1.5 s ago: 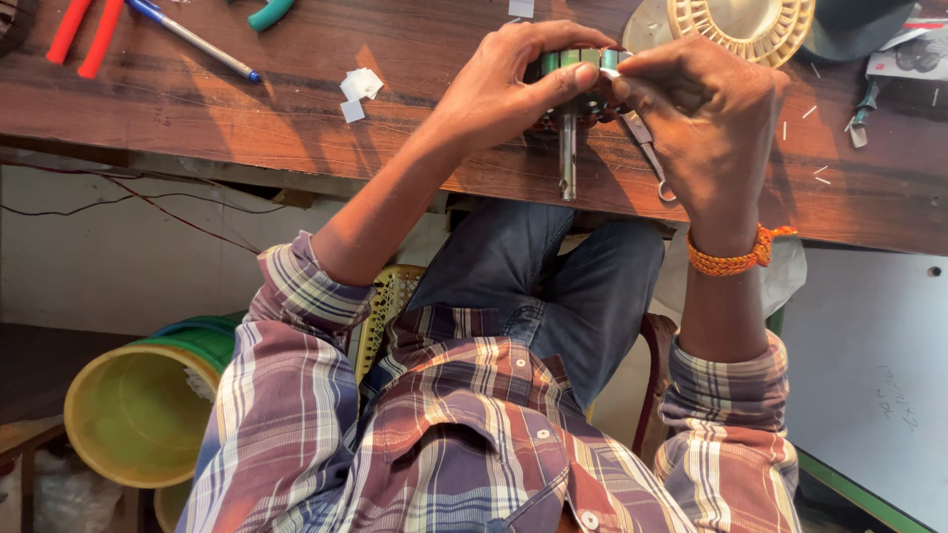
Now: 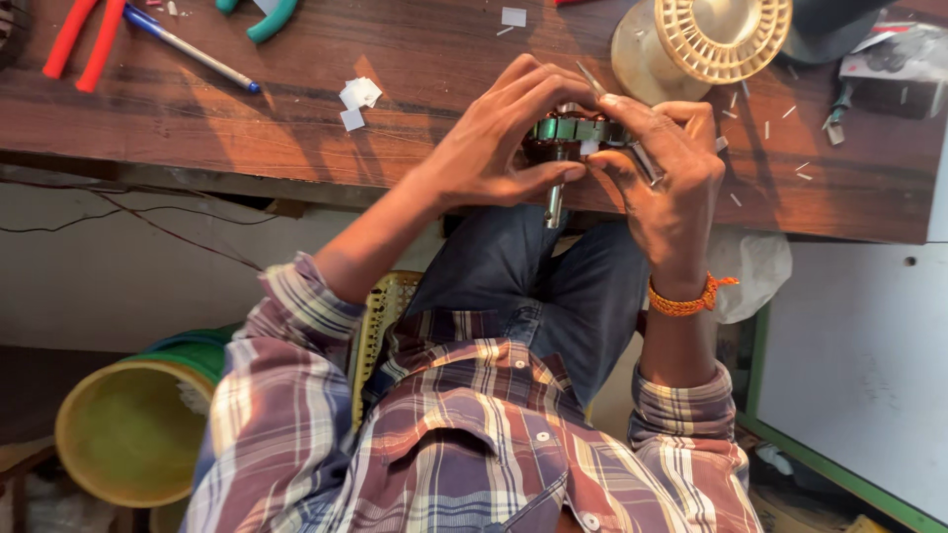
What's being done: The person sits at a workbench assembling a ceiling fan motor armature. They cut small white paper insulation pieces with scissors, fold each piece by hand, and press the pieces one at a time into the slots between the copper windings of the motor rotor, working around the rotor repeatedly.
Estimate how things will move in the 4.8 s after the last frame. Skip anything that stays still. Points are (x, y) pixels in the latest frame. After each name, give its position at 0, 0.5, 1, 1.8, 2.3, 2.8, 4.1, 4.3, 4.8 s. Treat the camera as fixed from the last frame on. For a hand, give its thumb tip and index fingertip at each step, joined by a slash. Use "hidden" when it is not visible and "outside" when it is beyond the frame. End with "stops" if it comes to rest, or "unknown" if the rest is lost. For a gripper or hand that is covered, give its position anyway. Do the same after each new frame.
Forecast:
green motor rotor with copper windings: (575, 132) (558, 155) (552, 166) (541, 100) (464, 147) stops
metal scissors: (640, 154) (640, 154) (640, 154) (640, 154) (586, 151) (620, 192) (495, 320) (527, 321) (565, 184)
small white paper insulation piece: (590, 147) (567, 171) (560, 163) hidden hidden hidden hidden hidden hidden
small white paper insulation piece: (353, 120) (353, 120) (353, 120) (353, 120) (353, 120) (319, 188) (484, 273) (481, 262) (481, 289)
left hand: (582, 170)/(589, 93) (567, 179)/(555, 117) (567, 177)/(539, 142) (529, 128)/(536, 86) (345, 145)/(306, 99) (317, 188)/(312, 191) (478, 264)/(479, 268) (472, 265)/(471, 266) (473, 294)/(478, 279)
right hand: (581, 157)/(610, 96) (568, 181)/(586, 123) (550, 178)/(572, 144) (643, 174)/(644, 168) (614, 200)/(625, 178) (612, 253)/(647, 207) (497, 386)/(481, 360) (531, 381)/(521, 347) (579, 215)/(583, 197)

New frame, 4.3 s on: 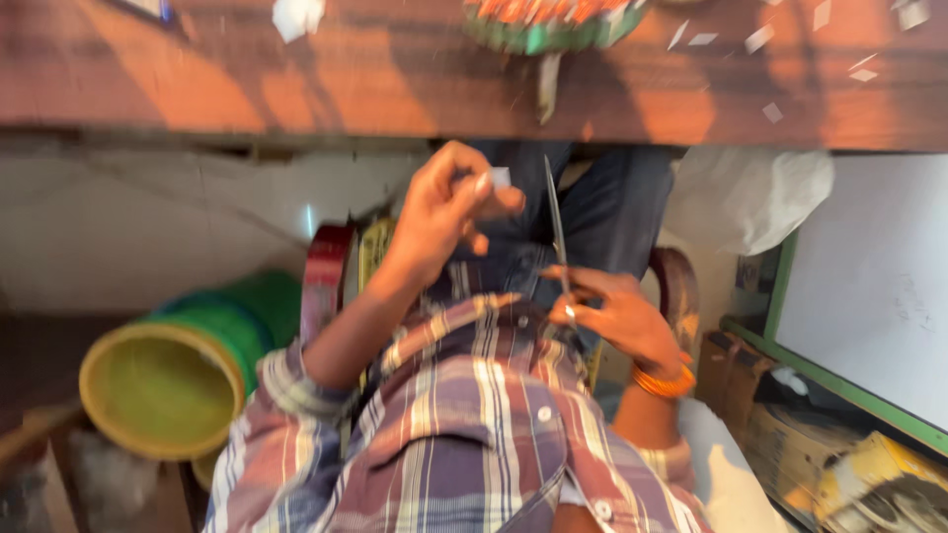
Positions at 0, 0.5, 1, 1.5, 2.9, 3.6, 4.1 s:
metal scissors: (560, 244) (618, 49) (532, 42) stops
small white paper insulation piece: (499, 178) (504, 215) (477, 177) (468, 191) (457, 164) (455, 188) (441, 169)
left hand: (489, 179)/(488, 181) (492, 216)/(497, 198) (475, 175)/(470, 174) (465, 183)/(472, 181) (452, 170)/(454, 158) (457, 187)/(459, 184) (448, 164)/(441, 163)
right hand: (565, 313)/(551, 276) (624, 103)/(629, 77) (480, 181)/(486, 158) (482, 197)/(484, 187) (472, 161)/(471, 151) (468, 195)/(471, 189) (461, 167)/(463, 152)

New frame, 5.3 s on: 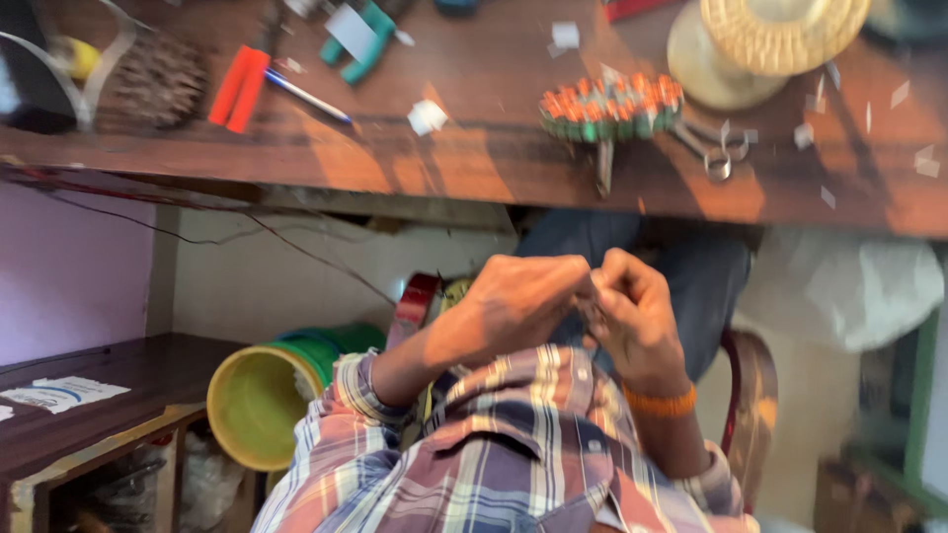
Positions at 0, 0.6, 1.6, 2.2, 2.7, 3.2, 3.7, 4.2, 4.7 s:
green motor rotor with copper windings: (610, 108) (610, 108) (598, 108) (598, 120) (615, 112) (625, 113) (632, 115) (626, 118) (633, 128)
small white paper insulation piece: hidden (608, 305) (627, 195) (607, 155) (644, 111) (646, 110) (658, 111) (660, 111) (650, 131)
left hand: (576, 306)/(574, 291) (584, 202)/(613, 138) (591, 128)/(601, 22) (601, 139)/(619, 74) (621, 123)/(636, 74) (629, 124)/(651, 76) (643, 127)/(664, 79) (642, 119)/(656, 36) (641, 138)/(650, 100)
right hand: (602, 293)/(606, 293) (622, 306)/(613, 293) (639, 182)/(650, 188) (610, 150)/(624, 146) (654, 104)/(666, 101) (667, 113)/(660, 103) (671, 119)/(678, 106) (678, 113)/(681, 110) (669, 139)/(669, 135)

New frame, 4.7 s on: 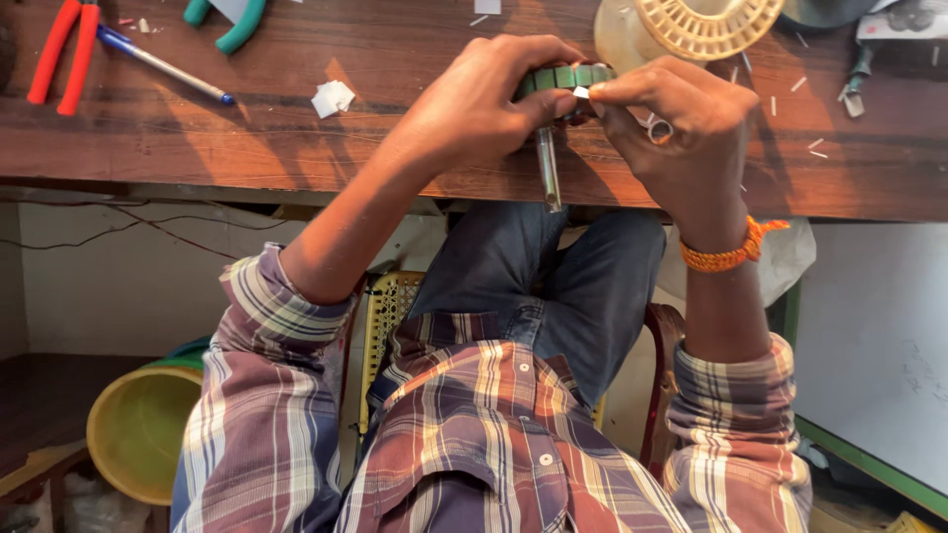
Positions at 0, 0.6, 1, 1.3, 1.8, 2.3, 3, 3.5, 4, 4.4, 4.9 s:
green motor rotor with copper windings: (566, 87) (573, 85) (583, 85) (589, 85) (578, 102) (563, 127) (552, 148) (545, 142) (540, 111) (520, 77) (520, 77)
metal scissors: (652, 127) (652, 127) (652, 127) (652, 127) (652, 127) (652, 127) (652, 127) (652, 127) (652, 127) (580, 141) (620, 148)
small white paper insulation piece: (581, 92) (584, 91) (605, 92) (610, 94) (599, 114) (586, 138) (560, 147) hidden hidden hidden hidden
left hand: (571, 100)/(578, 57) (581, 99)/(589, 53) (601, 100)/(604, 58) (602, 102)/(606, 58) (573, 129)/(608, 67) (586, 154)/(566, 91) (574, 165)/(533, 132) (530, 167)/(524, 127) (515, 147)/(523, 109) (405, 140)/(365, 90) (341, 200)/(332, 185)
right hand: (601, 101)/(602, 96) (611, 117)/(597, 95) (634, 104)/(620, 101) (622, 114)/(616, 104) (598, 116)/(626, 80) (576, 148)/(598, 94) (562, 160)/(579, 126) (559, 179)/(584, 116) (649, 149)/(651, 144) (636, 168)/(645, 151) (685, 185)/(691, 170)

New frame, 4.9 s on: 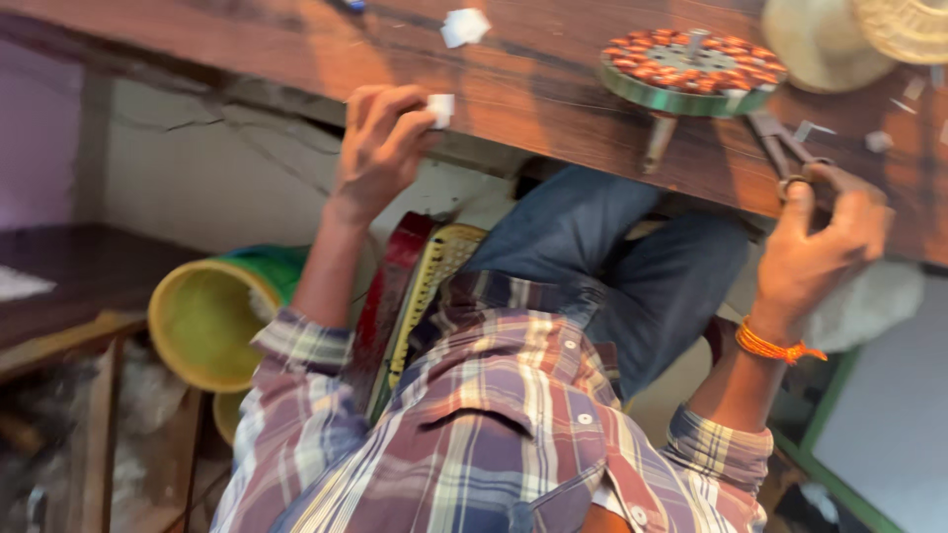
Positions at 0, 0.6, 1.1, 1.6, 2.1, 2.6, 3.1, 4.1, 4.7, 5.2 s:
metal scissors: (776, 142) (871, 156) (856, 253) (686, 247) (620, 267) (702, 247) (634, 254) (598, 253) (596, 271) (646, 267)
small white paper insulation piece: (440, 108) (435, 55) outside (543, 263) (578, 328) (672, 207) (640, 198) (600, 190) (605, 204) (596, 214)
small white paper insulation piece: hidden (451, 97) (406, 22) stops
left hand: (431, 136)/(429, 118) (438, 57)/(435, 42) outside (536, 260)/(538, 258) (573, 326)/(590, 317) (662, 197)/(679, 184) (636, 187)/(641, 183) (598, 180)/(598, 179) (601, 194)/(599, 194) (587, 205)/(587, 206)
right hand: (796, 201)/(810, 186) (790, 226)/(828, 193) (733, 265)/(767, 222) (620, 247)/(628, 228) (619, 249)/(620, 231) (590, 285)/(611, 225) (573, 328)/(564, 274) (559, 330)/(546, 286) (564, 353)/(553, 308) (597, 336)/(592, 296)

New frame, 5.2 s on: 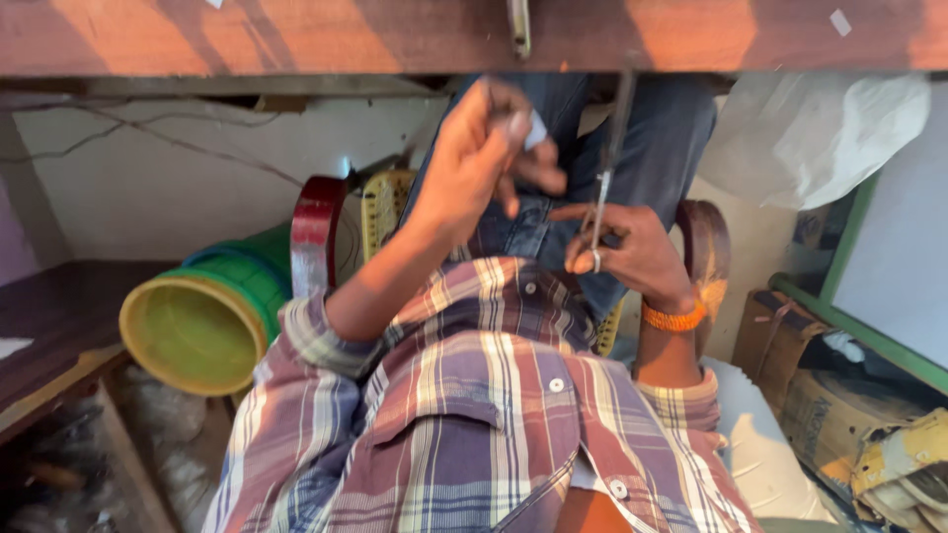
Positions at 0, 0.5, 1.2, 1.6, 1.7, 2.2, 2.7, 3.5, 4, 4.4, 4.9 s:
metal scissors: (606, 175) outside outside stops
small white paper insulation piece: (533, 130) (505, 173) (502, 154) (500, 138) (500, 150) (515, 161) (498, 131) (540, 111) (495, 105) (496, 126) (490, 101)
left hand: (519, 124)/(523, 123) (495, 166)/(500, 163) (525, 184)/(528, 179) (491, 151)/(490, 147) (487, 153)/(486, 147) (507, 160)/(509, 158) (489, 132)/(483, 128) (532, 130)/(526, 109) (488, 114)/(484, 98) (486, 122)/(494, 117) (477, 112)/(470, 105)
right hand: (573, 261)/(561, 218) (709, 71)/(723, 37) (628, 267)/(585, 210) (506, 156)/(512, 130) (506, 159)/(510, 139) (527, 177)/(526, 167) (503, 138)/(508, 116) (542, 116)/(558, 91) (505, 110)/(511, 97) (505, 141)/(500, 131) (499, 108)/(500, 89)

